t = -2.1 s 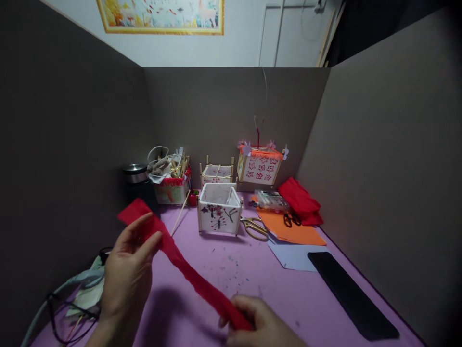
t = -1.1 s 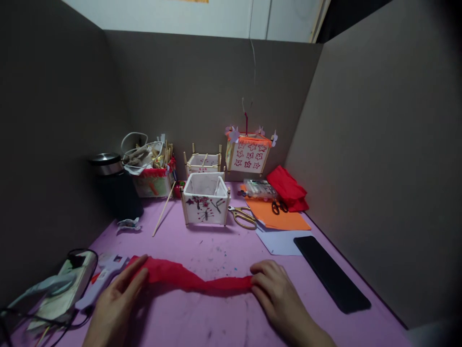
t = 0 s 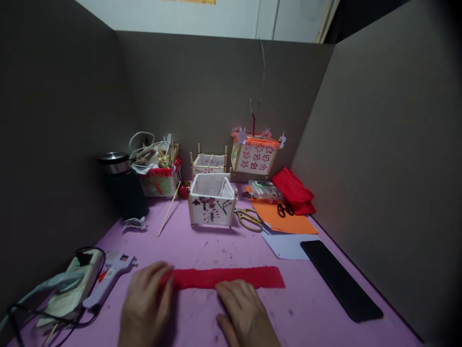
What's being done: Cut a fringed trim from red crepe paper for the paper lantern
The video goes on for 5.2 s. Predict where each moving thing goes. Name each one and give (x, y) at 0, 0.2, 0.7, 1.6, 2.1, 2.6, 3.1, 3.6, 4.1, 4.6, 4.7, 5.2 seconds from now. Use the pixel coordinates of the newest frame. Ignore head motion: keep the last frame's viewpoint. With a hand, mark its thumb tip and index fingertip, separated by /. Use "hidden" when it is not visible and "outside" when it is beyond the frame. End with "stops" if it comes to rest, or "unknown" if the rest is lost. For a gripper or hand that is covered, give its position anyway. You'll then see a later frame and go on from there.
red crepe paper strip: (211, 278) (210, 280) (211, 276) (211, 279) (216, 278) (249, 286) (251, 281) (248, 279) (244, 280) (234, 274) (230, 271) (220, 231)
left hand: (174, 280)/(172, 268) (197, 294)/(198, 287) (198, 323)/(206, 296) (159, 278)/(152, 285) (172, 272)/(166, 262) (228, 273)/(228, 262) (232, 283)/(226, 292) (223, 279)/(221, 285) (216, 280)/(223, 268) (208, 272)/(222, 257) (208, 267)/(221, 252) (205, 220)/(203, 224)
right hand: (221, 315)/(214, 289) (219, 306)/(213, 286) (198, 325)/(195, 289) (176, 346)/(187, 288) (182, 345)/(193, 281) (271, 270)/(267, 268) (279, 275)/(279, 281) (279, 271)/(280, 276) (275, 272)/(274, 271) (257, 276)/(249, 246) (248, 277)/(238, 253) (235, 227)/(238, 229)

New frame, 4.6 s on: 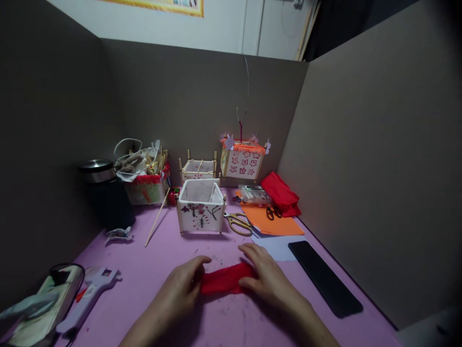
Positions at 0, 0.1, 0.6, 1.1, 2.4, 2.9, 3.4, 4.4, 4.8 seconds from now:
red crepe paper strip: (224, 280) (220, 278) (209, 238) (211, 240) (211, 237) (212, 243) (212, 243) (213, 244) (209, 248)
black smartphone: (323, 277) (323, 277) (323, 277) (323, 277) (323, 277) (311, 265) (295, 245) (304, 256) (309, 259)
left hand: (197, 281)/(212, 264) (197, 275)/(211, 259) (194, 227)/(192, 231) (199, 233)/(195, 236) (192, 236)/(188, 238) (195, 239)/(192, 243) unknown
right hand: (246, 281)/(239, 251) (237, 282)/(228, 259) (225, 232)/(228, 235) (225, 239)/(228, 243) (234, 231)/(234, 232) (310, 271)/(318, 254) (297, 252)/(303, 239) (316, 265)/(298, 253) (212, 255)/(210, 229)

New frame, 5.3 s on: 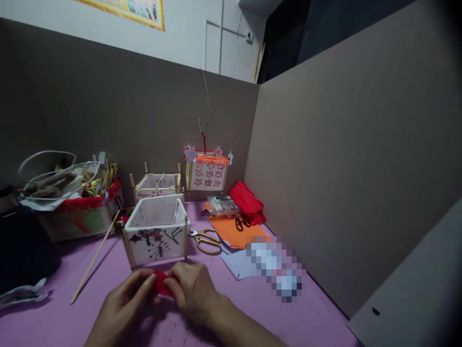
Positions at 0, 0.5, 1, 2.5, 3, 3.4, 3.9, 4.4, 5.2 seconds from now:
red crepe paper strip: (161, 283) (167, 269) (169, 269) (173, 270) (171, 263) (163, 267) (156, 296) (164, 288) (140, 314)
left hand: (156, 280)/(159, 277) (142, 269)/(139, 273) (139, 270)/(136, 270) (157, 284)/(152, 290) (135, 268)/(139, 277) (127, 267)/(128, 274) (154, 281)/(154, 288) (148, 274)/(154, 268) (141, 276)/(142, 274)
right hand: (164, 285)/(169, 283) (188, 268)/(189, 265) (188, 265)/(188, 261) (195, 245)/(195, 251) (199, 244)/(199, 248) (196, 249)/(194, 253) (158, 302)/(161, 301) (164, 286)/(162, 291) (241, 224)/(243, 220)

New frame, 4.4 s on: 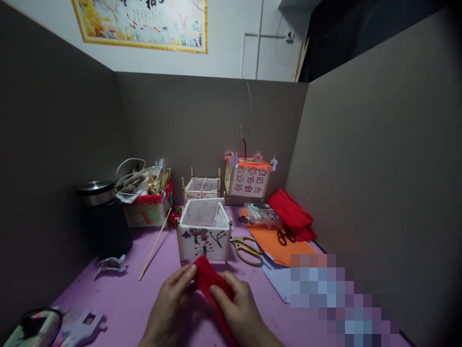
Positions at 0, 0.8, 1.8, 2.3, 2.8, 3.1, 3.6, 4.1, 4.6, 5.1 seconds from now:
red crepe paper strip: (213, 287) (193, 306) (194, 310) (195, 317) (195, 322) (195, 325) (195, 328) stops
black-handled scissors: (284, 234) (282, 234) (236, 300) (236, 310) (243, 309) (242, 315) (240, 318) (238, 311) (237, 315) (243, 304)
left hand: (199, 270)/(204, 265) (192, 270)/(193, 268) (200, 268)/(202, 277) (206, 278)/(210, 288) (206, 276)/(212, 292) (209, 282)/(215, 299) (210, 291)/(215, 298) (215, 297)/(212, 311) (217, 304)/(219, 323) (217, 298)/(219, 314)
right hand: (212, 286)/(210, 290) (285, 236)/(287, 232) (248, 301)/(222, 318) (248, 304)/(224, 331) (256, 296)/(231, 334) (254, 299)/(231, 345) (254, 301)/outside (253, 302)/(231, 337) (253, 308)/(228, 344) (255, 303)/(229, 324)

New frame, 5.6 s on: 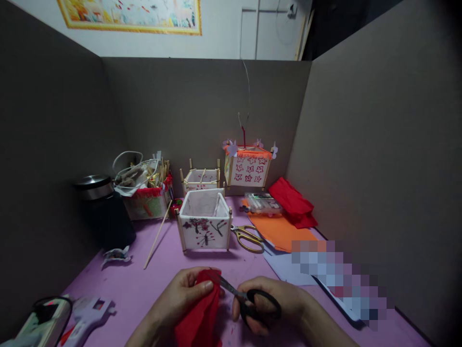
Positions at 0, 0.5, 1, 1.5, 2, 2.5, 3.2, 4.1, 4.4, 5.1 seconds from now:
red crepe paper strip: (200, 312) (200, 321) (201, 325) (202, 322) (197, 307) (196, 303) (198, 306) (214, 275) (214, 273) (216, 271)
black-handled scissors: (246, 299) (247, 306) (244, 307) (240, 303) (258, 260) (270, 227) (259, 220) (264, 221) stops
left hand: (216, 285)/(223, 277) (220, 300)/(226, 303) (223, 304)/(228, 318) (224, 294)/(228, 316) (209, 261)/(214, 275) (210, 269)/(210, 277) (203, 258)/(208, 269) (200, 266)/(198, 262) (199, 264)/(198, 270) (191, 262)/(194, 267)
right hand: (256, 299)/(234, 317) (257, 313)/(235, 328) (254, 316)/(234, 324) (241, 325)/(231, 316) (249, 270)/(250, 256) (262, 233)/(267, 231) (251, 228)/(249, 227) (235, 267)/(232, 269) (236, 261)/(236, 267) (241, 263)/(238, 261)

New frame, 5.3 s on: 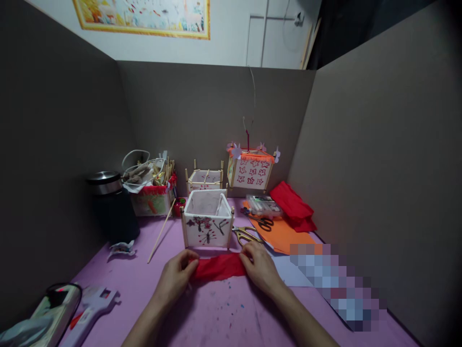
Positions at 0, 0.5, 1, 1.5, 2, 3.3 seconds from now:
red crepe paper strip: (219, 267) (225, 276) (221, 262) (214, 236) (212, 224) (210, 223)
left hand: (198, 259)/(199, 261) (204, 276)/(200, 274) (199, 266)/(198, 269) (190, 233)/(182, 230) (187, 218)/(179, 215) (185, 220)/(179, 219)
right hand: (244, 253)/(242, 257) (250, 271)/(254, 271) (246, 257)/(244, 257) (237, 237)/(238, 227) (237, 224)/(239, 216) (237, 224)/(239, 216)

